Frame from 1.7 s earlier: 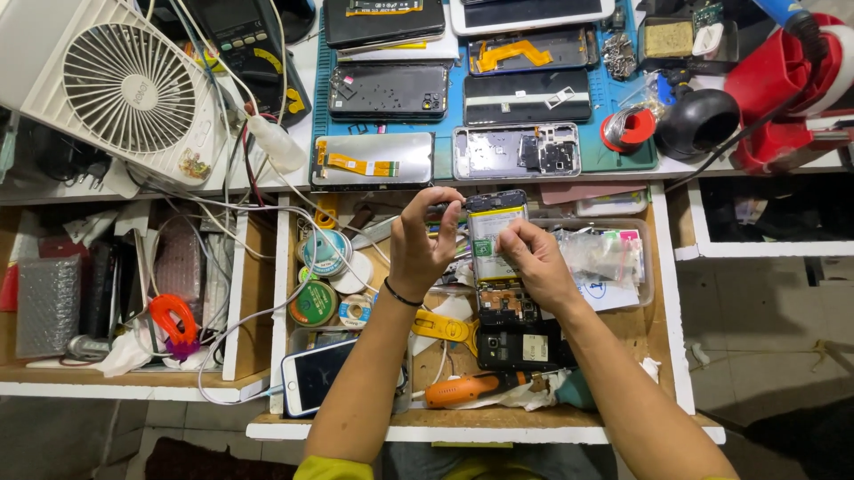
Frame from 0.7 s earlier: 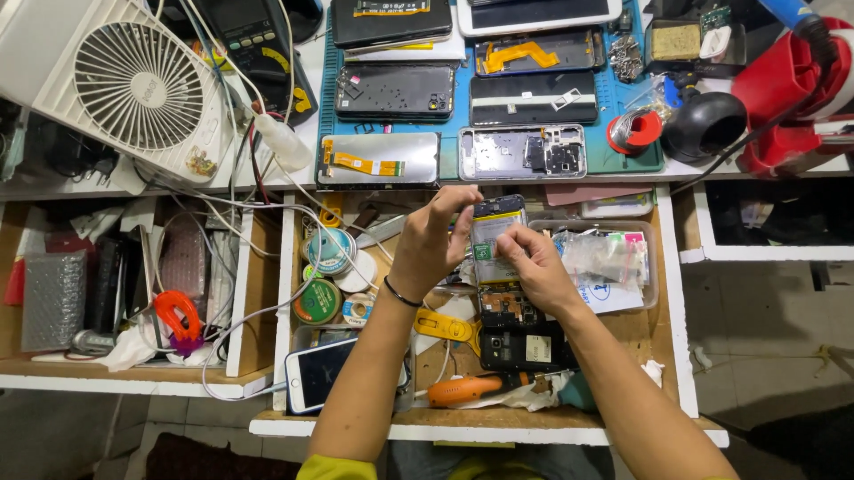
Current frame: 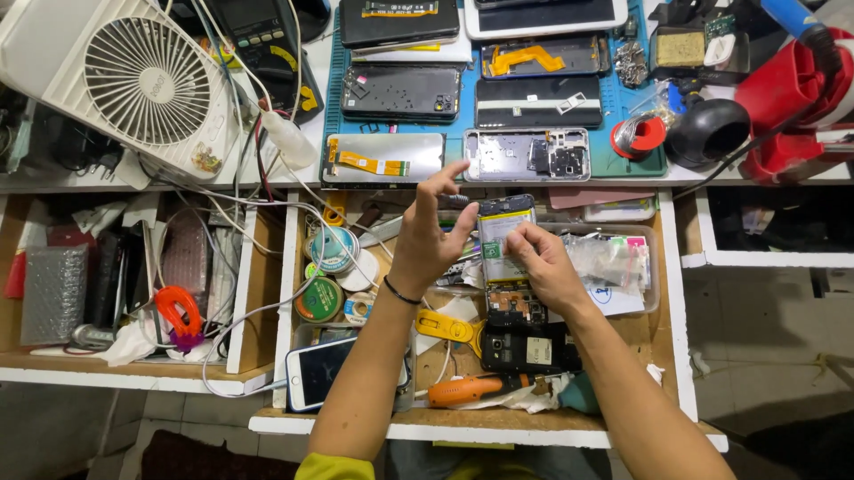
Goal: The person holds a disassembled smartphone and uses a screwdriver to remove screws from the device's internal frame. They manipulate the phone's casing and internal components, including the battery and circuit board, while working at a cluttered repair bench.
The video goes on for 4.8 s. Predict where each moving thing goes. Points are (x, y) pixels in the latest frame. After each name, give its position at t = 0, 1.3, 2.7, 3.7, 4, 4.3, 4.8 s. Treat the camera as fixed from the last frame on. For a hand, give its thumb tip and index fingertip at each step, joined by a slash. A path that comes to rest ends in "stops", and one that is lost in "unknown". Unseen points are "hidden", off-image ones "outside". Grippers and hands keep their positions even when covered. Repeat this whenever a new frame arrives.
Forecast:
black precision screwdriver: (454, 203) (454, 198) (457, 197) (455, 205) (459, 205) (461, 205) (479, 213)
left hand: (477, 204)/(456, 194) (469, 202)/(451, 182) (472, 199)/(453, 171) (471, 204)/(457, 181) (476, 207)/(464, 185) (476, 207)/(465, 186) (484, 219)/(497, 205)

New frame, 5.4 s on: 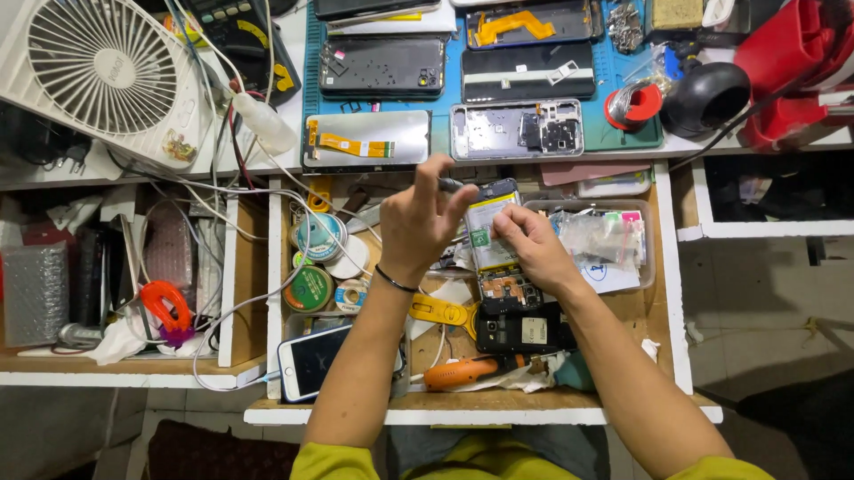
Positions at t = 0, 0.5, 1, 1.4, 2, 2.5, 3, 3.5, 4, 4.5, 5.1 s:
black precision screwdriver: (451, 185) (451, 185) (451, 184) (452, 186) (451, 187) (460, 193) (435, 195) (427, 182) (461, 194) (465, 192) (454, 192)
left hand: (476, 196)/(451, 168) (469, 192)/(450, 162) (470, 190)/(454, 158) (471, 192)/(452, 157) (466, 190)/(459, 162) (471, 198)/(466, 176) (451, 195)/(412, 166) (443, 177)/(443, 167) (464, 195)/(470, 188) (462, 199)/(463, 188) (464, 190)/(471, 181)

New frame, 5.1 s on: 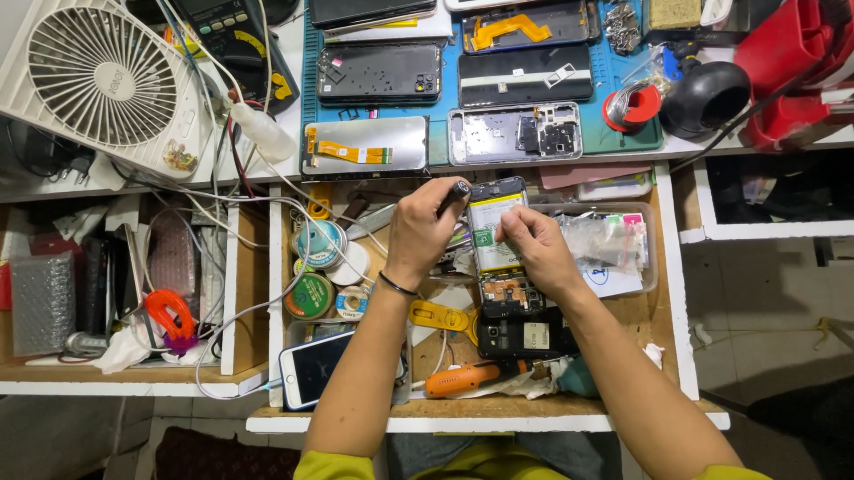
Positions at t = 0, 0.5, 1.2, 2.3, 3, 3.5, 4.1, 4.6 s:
opened smartphone with exposed battery: (504, 247) (511, 239) (514, 225) (420, 164) (506, 218) (510, 236) (487, 260) (494, 252)
black precision screwdriver: (452, 197) (439, 190) (466, 200) (362, 174) (453, 195) (433, 185) (403, 177) (402, 171)
left hand: (463, 195)/(469, 186) (457, 184)/(463, 191) (501, 213)/(477, 217) (404, 158)/(384, 176) (498, 210)/(465, 218) (461, 188)/(448, 197) (418, 175)/(372, 145) (414, 173)/(357, 144)
right hand: (501, 214)/(495, 241) (518, 201)/(508, 234) (542, 190)/(528, 215) (492, 123)/(489, 117) (551, 182)/(551, 136) (523, 201)/(520, 158) (487, 219)/(474, 202) (490, 224)/(489, 183)

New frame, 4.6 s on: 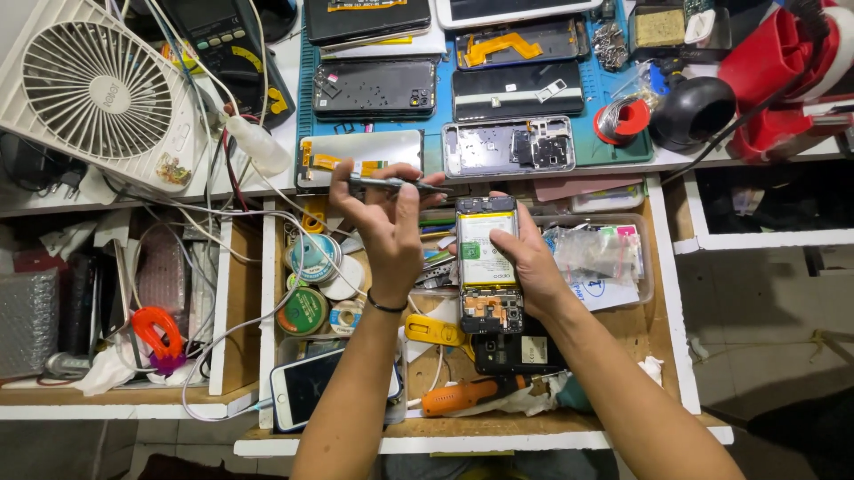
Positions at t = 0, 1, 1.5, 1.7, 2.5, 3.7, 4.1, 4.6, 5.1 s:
black precision screwdriver: (396, 184) (451, 206) (455, 208) (459, 211) (437, 202) (434, 204) (419, 202) (430, 203) (431, 203)
left hand: (408, 186)/(352, 158) (469, 212)/(446, 191) (469, 214)/(455, 195) (475, 217)/(467, 197) (456, 207)/(438, 177) (453, 205)/(413, 168) (441, 202)/(402, 173) (450, 206)/(425, 179) (451, 206)/(429, 180)
right hand: (485, 237)/(484, 197) (498, 229)/(497, 194) (495, 231)/(494, 195) (494, 233)/(494, 198) (483, 239)/(479, 204) (492, 232)/(453, 241) (493, 222)/(488, 245) stops

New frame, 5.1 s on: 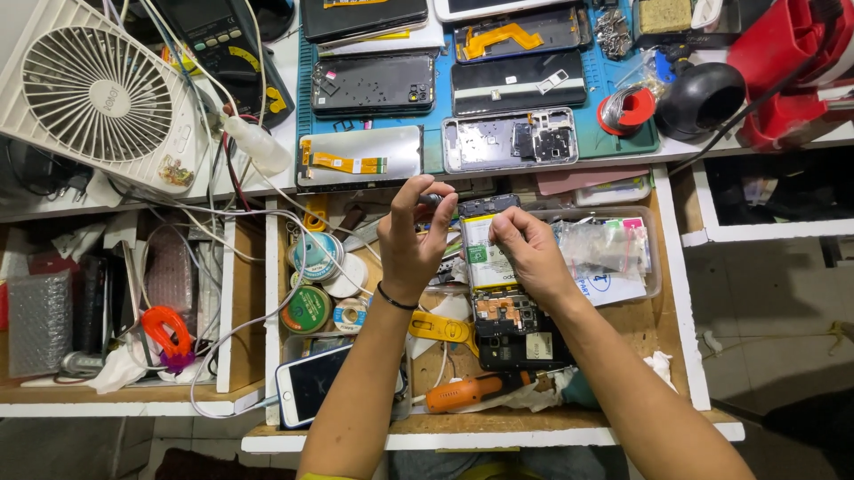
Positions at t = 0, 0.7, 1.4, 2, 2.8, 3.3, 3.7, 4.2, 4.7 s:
opened smartphone with exposed battery: (499, 264) (495, 267) (498, 264) (501, 261) (502, 257) (519, 240) (473, 210) (397, 166) (397, 164)
black precision screwdriver: (431, 200) (430, 199) (445, 200) (438, 202) (400, 194) (476, 230) (424, 204) (350, 190) (353, 188)
left hand: (452, 202)/(428, 177) (454, 201)/(427, 177) (460, 205)/(443, 170) (458, 208)/(423, 165) (421, 203)/(402, 163) (508, 241)/(480, 258) (469, 209)/(453, 228) (370, 168)/(378, 173) (373, 179)/(391, 169)
right hand: (495, 217)/(490, 242) (486, 222)/(484, 246) (491, 217)/(487, 242) (496, 211)/(483, 231) (509, 201)/(502, 235) (563, 193)/(548, 219) (577, 187)/(560, 215) (470, 141)/(487, 142) (486, 117)/(476, 98)

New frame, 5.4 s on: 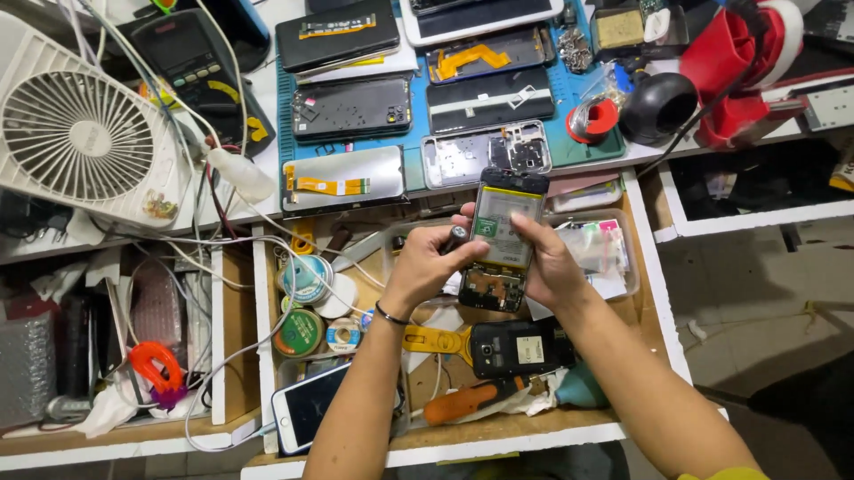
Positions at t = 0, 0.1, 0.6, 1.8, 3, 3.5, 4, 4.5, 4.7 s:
opened smartphone with exposed battery: (502, 240) (508, 238) (532, 242) (499, 291) (499, 291) (501, 288) stops
left hand: (490, 241)/(469, 264) (438, 212)/(462, 248) (438, 248)/(443, 240) (466, 236)/(473, 218) (459, 249)/(465, 229) (466, 249)/(477, 222) (464, 246)/(477, 220) (452, 237)/(469, 220) (448, 232)/(467, 213)
right hand: (512, 222)/(484, 197) (516, 220)/(490, 196) (565, 185)/(500, 191) (488, 264)/(455, 262) (481, 269)/(460, 267) (492, 260)/(481, 207) (488, 257)/(463, 234) (489, 263)/(458, 252) (494, 259)/(452, 257)

